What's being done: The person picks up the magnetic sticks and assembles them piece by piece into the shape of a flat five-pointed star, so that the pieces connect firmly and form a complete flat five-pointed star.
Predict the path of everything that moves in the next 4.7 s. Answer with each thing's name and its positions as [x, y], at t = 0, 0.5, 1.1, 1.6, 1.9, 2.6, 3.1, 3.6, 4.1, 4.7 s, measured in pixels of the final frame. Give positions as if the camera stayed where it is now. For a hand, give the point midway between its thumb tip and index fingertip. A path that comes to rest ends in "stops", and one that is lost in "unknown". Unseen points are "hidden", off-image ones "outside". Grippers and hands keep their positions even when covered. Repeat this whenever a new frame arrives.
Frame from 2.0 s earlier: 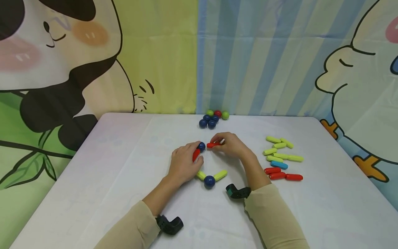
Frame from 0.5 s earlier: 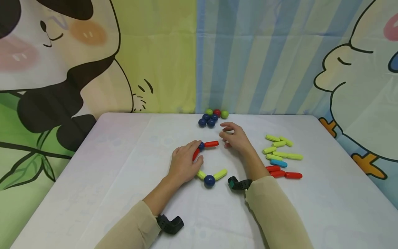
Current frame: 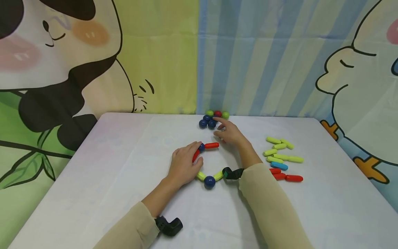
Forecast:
dark blue magnetic ball: [211, 124] [216, 129] [220, 129] [224, 135] [226, 142] [223, 145] stops
right hand: [213, 126] [213, 128] [217, 128] [221, 134] [222, 141] [221, 144] [221, 147] [221, 147] [223, 147] [220, 167]

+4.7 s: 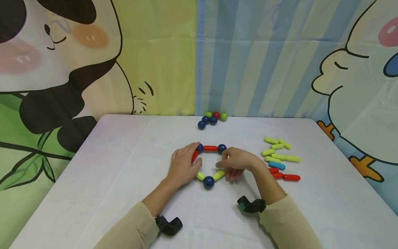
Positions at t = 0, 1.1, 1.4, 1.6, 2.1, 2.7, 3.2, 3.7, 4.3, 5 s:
red magnetic stick: [211, 149] [205, 151] [203, 153] [203, 153] [199, 152] [199, 153] [196, 154] stops
dark blue magnetic ball: [222, 149] [215, 145] [209, 146] [209, 146] [204, 145] [204, 145] [201, 147] stops
yellow-green magnetic stick: [268, 152] [268, 152] [268, 152] [268, 152] [268, 152] [268, 152] [266, 149] [246, 138] [218, 144] [211, 146]
right hand: [219, 167] [221, 156] [219, 154] [217, 158] [222, 155] [263, 151] [262, 151] [241, 139] [213, 145] [207, 147]

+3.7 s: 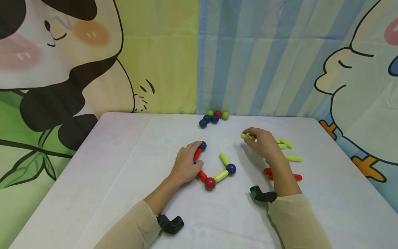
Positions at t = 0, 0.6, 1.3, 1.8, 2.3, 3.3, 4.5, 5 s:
magnetic stick and ball assembly: [211, 165] [211, 164] [211, 164] [211, 164] [216, 164] [220, 162] stops
red magnetic stick: [198, 154] [198, 154] [198, 154] [198, 154] [200, 160] [205, 164] stops
yellow-green magnetic stick: [248, 137] [219, 143] [212, 145] [211, 146] stops
dark blue magnetic ball: [215, 119] [215, 119] [215, 119] [215, 119] [215, 119] [215, 119] [216, 129] [217, 133]
right hand: [243, 138] [215, 144] [208, 146] [217, 151] [222, 152] [219, 131] [214, 129] [214, 133]

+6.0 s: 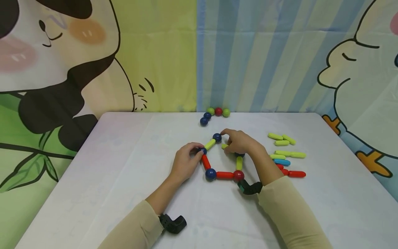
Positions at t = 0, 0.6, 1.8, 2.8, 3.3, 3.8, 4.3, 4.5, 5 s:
red magnetic stick: [206, 163] [204, 162] [203, 148] stops
dark blue magnetic ball: [203, 151] [202, 150] [206, 139] stops
yellow-green magnetic stick: [210, 144] [211, 146] [218, 141] stops
dark blue magnetic ball: [217, 138] [220, 140] [230, 141] stops
yellow-green magnetic stick: [277, 157] [277, 157] [277, 157] [277, 157] [273, 153] [269, 138] [246, 143] [245, 143] [242, 143]
right hand: [221, 143] [223, 143] [228, 142] [272, 157] [269, 154] [262, 137] [242, 142] [240, 142] [238, 142]

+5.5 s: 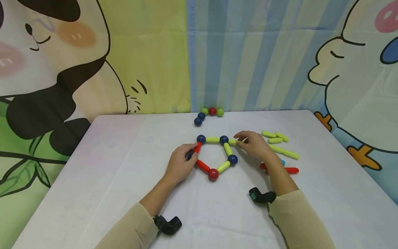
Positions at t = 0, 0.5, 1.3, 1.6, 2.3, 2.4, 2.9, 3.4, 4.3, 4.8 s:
light blue magnetic stick: [282, 162] [282, 162] [282, 162] [275, 159] [266, 149] [262, 149] [248, 154] [243, 154] stops
right hand: [234, 141] [251, 141] [274, 158] [273, 159] [264, 150] [259, 150] [246, 154] [242, 151] [246, 141] [227, 122]

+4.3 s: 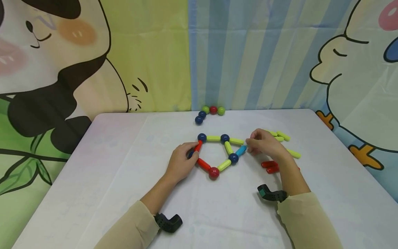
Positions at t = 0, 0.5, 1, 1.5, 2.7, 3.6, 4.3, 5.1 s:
red magnetic stick: [199, 146] [199, 146] [199, 146] [199, 146] [199, 146] [199, 146] [199, 146] [193, 154]
dark blue magnetic ball: [202, 138] [202, 138] [202, 138] [202, 138] [202, 138] [202, 138] [202, 138] [195, 144]
yellow-green magnetic stick: [213, 138] [213, 138] [213, 138] [213, 138] [213, 138] [213, 138] [213, 138] [206, 142]
dark blue magnetic ball: [225, 138] [225, 138] [225, 138] [225, 138] [225, 138] [225, 138] [225, 138] [217, 140]
dark blue magnetic ball: [199, 120] [199, 120] [199, 120] [201, 121] [224, 119] [250, 135] [248, 144] [240, 140]
right hand: [247, 140] [228, 121] [202, 120] [200, 122] [223, 118] [248, 134] [247, 142] [242, 142]

